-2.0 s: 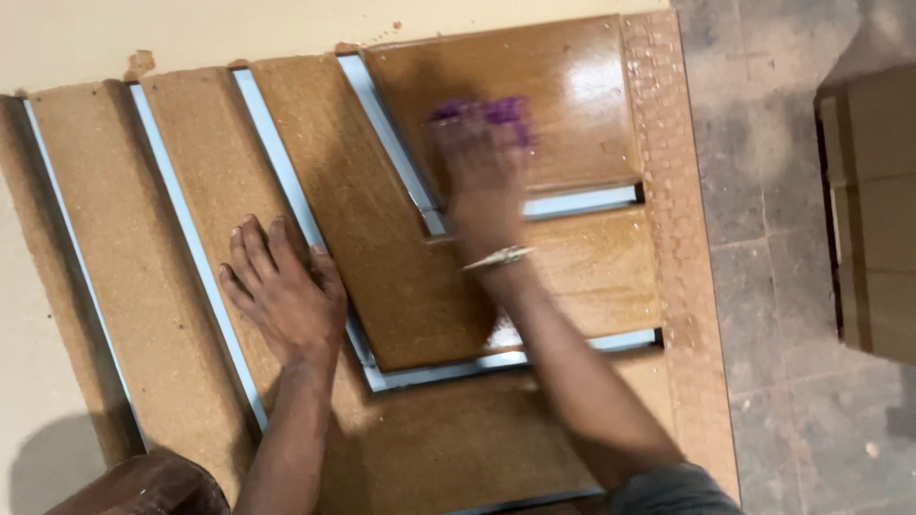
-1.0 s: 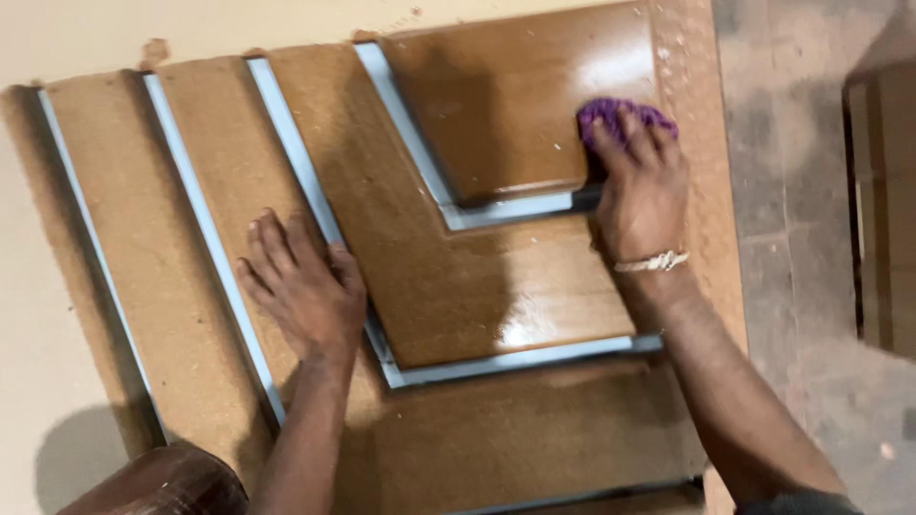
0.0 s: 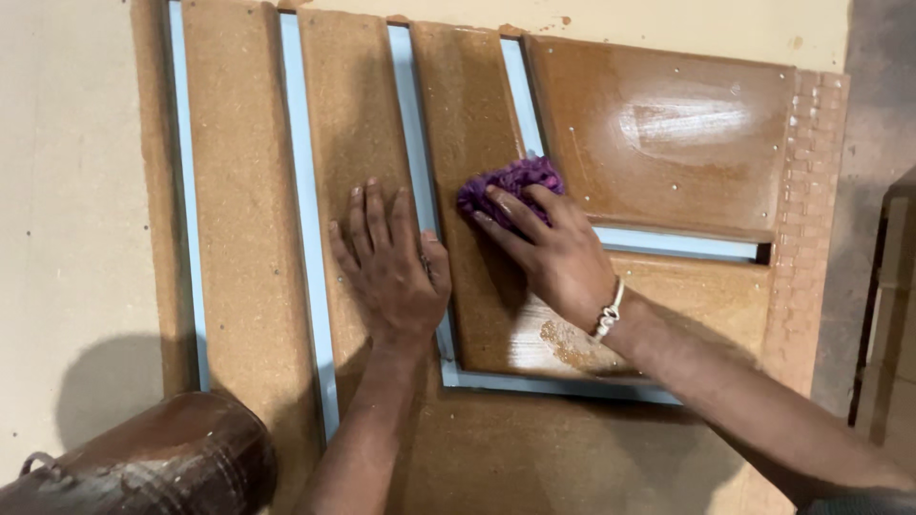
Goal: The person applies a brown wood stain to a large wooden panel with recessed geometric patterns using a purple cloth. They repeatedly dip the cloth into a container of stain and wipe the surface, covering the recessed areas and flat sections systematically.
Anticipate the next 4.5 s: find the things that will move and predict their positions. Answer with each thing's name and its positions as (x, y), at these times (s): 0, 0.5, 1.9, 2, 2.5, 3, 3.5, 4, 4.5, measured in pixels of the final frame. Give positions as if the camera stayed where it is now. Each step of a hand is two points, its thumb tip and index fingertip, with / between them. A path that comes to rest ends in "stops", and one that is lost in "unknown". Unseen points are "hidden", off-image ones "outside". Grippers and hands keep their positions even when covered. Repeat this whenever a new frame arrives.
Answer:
purple cloth: (508, 189) (465, 32) (791, 277) (802, 309) (813, 44) (811, 499) outside outside outside
left hand: (425, 231)/(394, 190) (425, 235)/(399, 194) (445, 226)/(431, 204) (448, 224)/(435, 199) (450, 226)/(436, 202) (437, 251)/(419, 207) (473, 484)/(477, 453) outside outside
right hand: (525, 219)/(479, 198) (474, 43)/(454, 38) (769, 309)/(771, 275) (795, 336)/(800, 297) (823, 105)/(807, 56) outside/(824, 485) outside outside outside

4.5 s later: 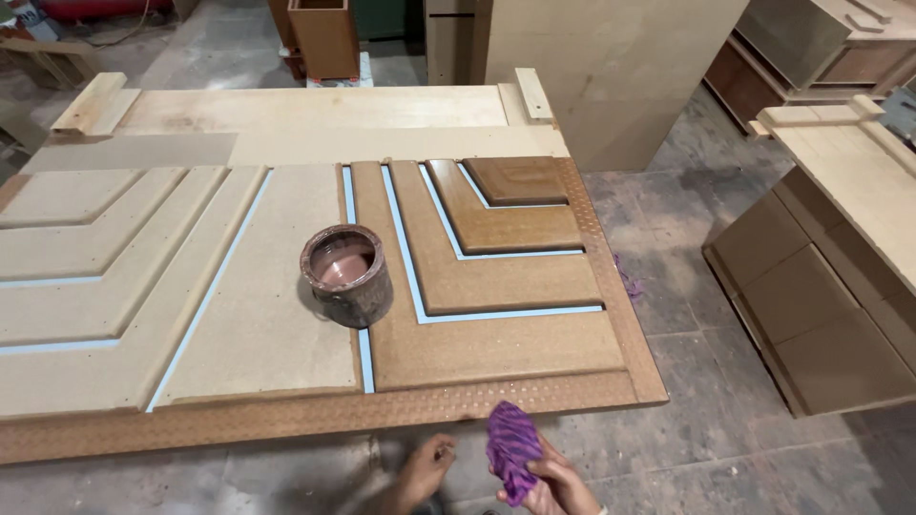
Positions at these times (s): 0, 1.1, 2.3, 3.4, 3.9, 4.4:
purple cloth: (512, 448) (305, 249) hidden hidden hidden (345, 272)
left hand: (454, 449)/(455, 439) (292, 390)/(299, 384) (300, 314)/(312, 308) (307, 330)/(318, 324) (298, 335)/(309, 326) (277, 354)/(289, 347)
right hand: (531, 463)/(513, 417) (301, 258)/(309, 246) (301, 265)/(318, 267) (292, 260)/(313, 262) (294, 283)/(302, 276) (335, 255)/(343, 250)

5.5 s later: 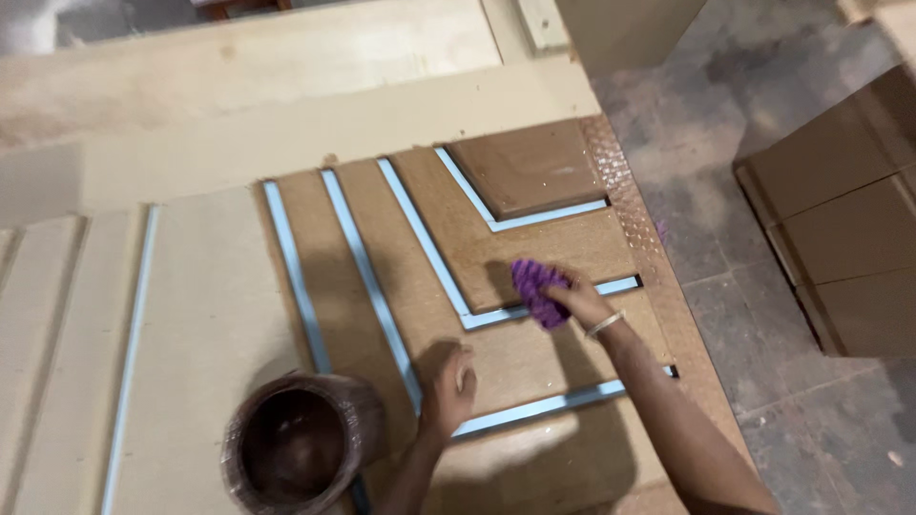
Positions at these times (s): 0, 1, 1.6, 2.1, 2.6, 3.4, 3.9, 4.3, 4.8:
purple cloth: (540, 290) (585, 178) (588, 178) (621, 167) (607, 160) (477, 213) (463, 183) (432, 142) (425, 221)
left hand: (468, 369)/(465, 352) (446, 240)/(425, 220) (443, 241)/(422, 224) (442, 241)/(421, 225) (440, 240)/(418, 224) (436, 237)/(415, 225) (436, 240)/(415, 220) (437, 242)/(414, 225) (422, 239)/(401, 221)
right hand: (543, 288)/(535, 271) (581, 185)/(584, 170) (589, 184)/(595, 180) (623, 176)/(615, 167) (608, 168)/(606, 166) (464, 183)/(464, 177) (458, 170)/(458, 166) (442, 141)/(434, 136) (434, 209)/(428, 200)

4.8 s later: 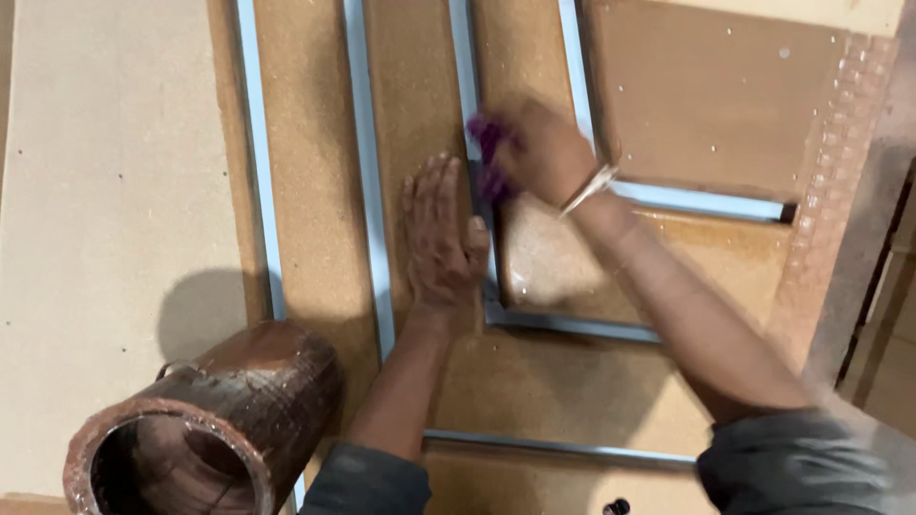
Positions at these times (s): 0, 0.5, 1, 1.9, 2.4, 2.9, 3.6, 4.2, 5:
purple cloth: (491, 154) (587, 334) (697, 329) (564, 484) outside outside outside (109, 505) outside
brown stain can: (208, 426) (208, 426) (208, 426) (208, 426) (196, 438) (331, 470) (374, 447) (257, 500) outside
left hand: (472, 212)/(451, 158) (465, 213)/(444, 166) (488, 213)/(467, 172) (307, 484)/(315, 463) (142, 444)/(116, 388) (267, 453)/(250, 405) (327, 430)/(306, 373) (215, 462)/(186, 413) outside
right hand: (515, 144)/(512, 117) (572, 340)/(571, 324) (674, 340)/(680, 327) (583, 494)/(567, 442) outside (337, 424)/(335, 392) outside/(366, 503) (295, 458)/(284, 423) outside

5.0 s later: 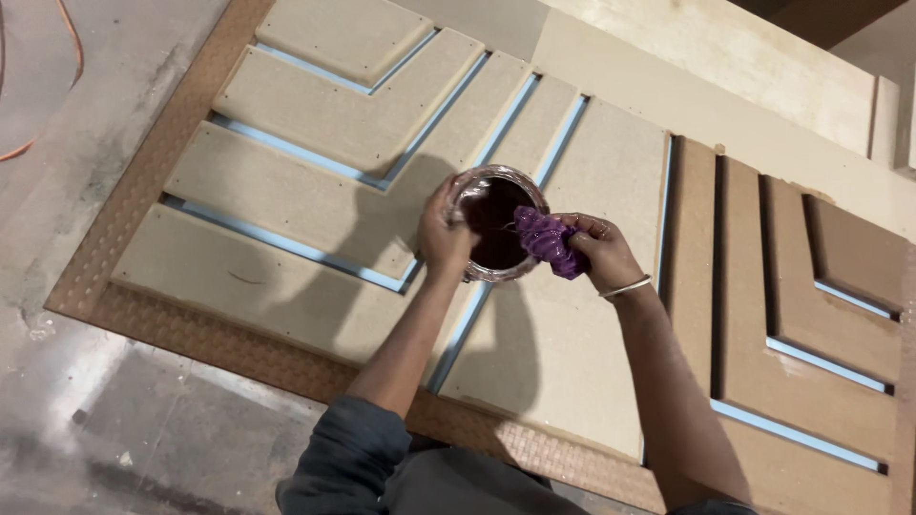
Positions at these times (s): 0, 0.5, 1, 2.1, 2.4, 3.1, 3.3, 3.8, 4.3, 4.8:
purple cloth: (550, 240) (516, 309) (506, 328) (520, 365) (486, 453) (524, 349) (485, 425) (508, 322) (496, 323) (508, 447)
brown stain can: (494, 223) (449, 200) (471, 208) (486, 302) stops
left hand: (463, 221)/(453, 174) (422, 217)/(401, 171) (438, 231)/(420, 203) (455, 358)/(447, 332) (460, 364)/(451, 337) (453, 362)/(444, 333) (446, 364)/(442, 335) (441, 373)/(434, 343) (440, 375)/(427, 342) (444, 371)/(423, 343)
right hand: (571, 241)/(550, 222) (515, 299)/(513, 291) (501, 330)/(509, 312) (516, 378)/(520, 368) (488, 456)/(487, 438) (523, 361)/(529, 340) (478, 440)/(490, 406) (505, 333)/(512, 324) (503, 330)/(500, 325) (514, 443)/(508, 412)

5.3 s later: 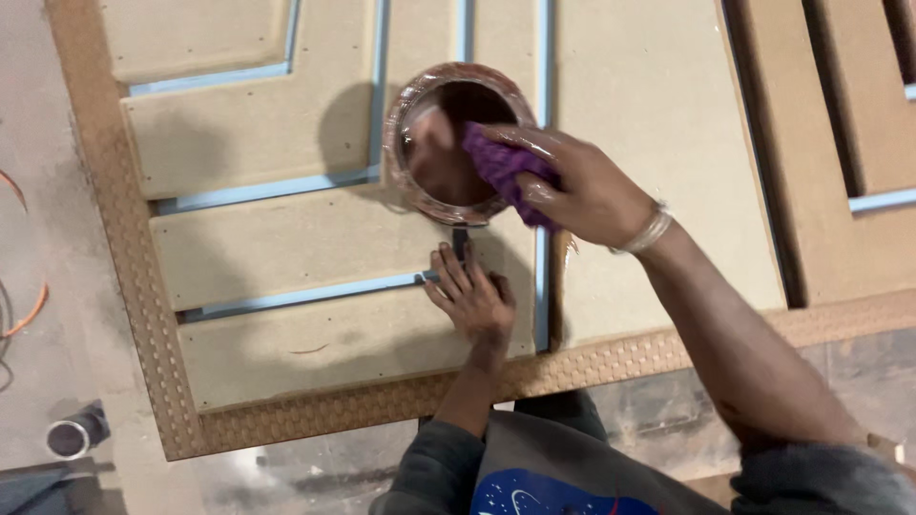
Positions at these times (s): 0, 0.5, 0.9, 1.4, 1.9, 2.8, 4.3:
purple cloth: (508, 172) (478, 159) (561, 152) (581, 262) (531, 222) (542, 198) (492, 141)
left hand: (494, 277)/(465, 245) (492, 276)/(470, 239) (481, 258)/(459, 221) (503, 245)/(502, 217) (507, 240)/(493, 220) (526, 229)/(511, 211) (527, 219)/(506, 202)
right hand: (528, 184)/(503, 141) (484, 151)/(469, 140) (583, 150)/(557, 132) (576, 260)/(562, 237) (543, 232)/(527, 218) (542, 213)/(534, 198) (490, 126)/(471, 116)

